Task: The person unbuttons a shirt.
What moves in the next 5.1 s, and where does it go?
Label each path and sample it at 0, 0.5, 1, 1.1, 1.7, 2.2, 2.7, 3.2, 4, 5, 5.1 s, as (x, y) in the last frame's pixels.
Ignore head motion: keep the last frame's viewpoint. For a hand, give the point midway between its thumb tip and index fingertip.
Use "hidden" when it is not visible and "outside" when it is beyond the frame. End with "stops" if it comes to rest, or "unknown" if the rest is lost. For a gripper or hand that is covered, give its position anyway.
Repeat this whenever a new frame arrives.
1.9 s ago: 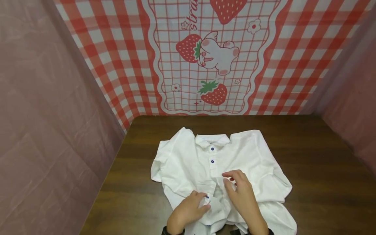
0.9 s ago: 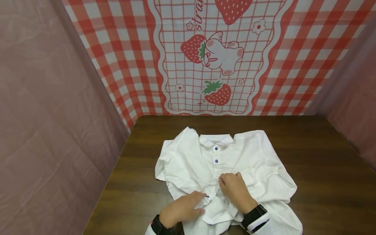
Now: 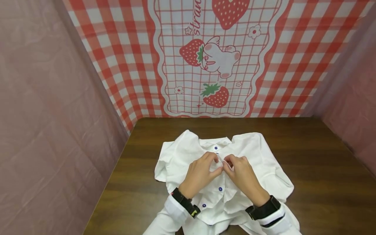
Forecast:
left hand: (223, 164) (225, 165) (224, 165) (223, 166) (223, 167) (226, 170) (222, 174) (216, 182) (219, 186) (221, 161) (223, 161)
right hand: (228, 162) (228, 163) (226, 165) (226, 166) (228, 164) (228, 166) (233, 167) (244, 173) (224, 167) (229, 157) (229, 159)

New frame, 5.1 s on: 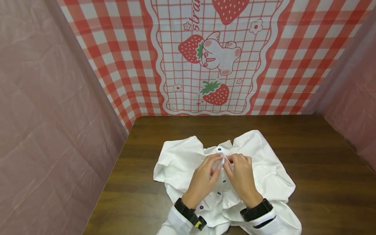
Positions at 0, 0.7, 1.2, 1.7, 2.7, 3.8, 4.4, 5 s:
left hand: (224, 162) (225, 171) (223, 175) (224, 176) (220, 179) (216, 189) (207, 168) (223, 166)
right hand: (230, 160) (228, 171) (225, 173) (227, 173) (238, 173) (224, 172) (226, 164) (228, 165)

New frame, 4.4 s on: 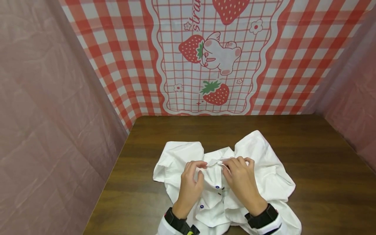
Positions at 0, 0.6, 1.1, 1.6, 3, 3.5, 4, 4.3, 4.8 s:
white button-up shirt: (224, 189) (225, 190) (226, 190) (226, 189) (225, 192) (225, 192) (226, 179) (222, 168) (222, 169)
left hand: (208, 167) (224, 166) (223, 167) (224, 170) (217, 177) (205, 171) (201, 130) (200, 110) (205, 139)
right hand: (226, 163) (228, 164) (228, 165) (230, 164) (231, 163) (239, 162) (246, 127) (241, 110) (231, 148)

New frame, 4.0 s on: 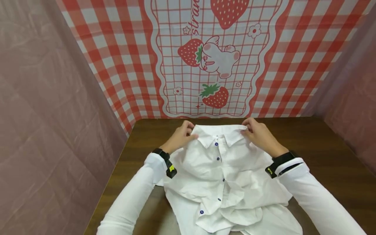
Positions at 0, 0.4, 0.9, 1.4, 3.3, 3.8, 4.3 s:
white button-up shirt: (225, 183) (221, 172) stops
left hand: (201, 133) (200, 113) (204, 142) (204, 177) (208, 154) (176, 145) (172, 144)
right hand: (245, 130) (240, 113) (230, 151) (242, 203) unknown

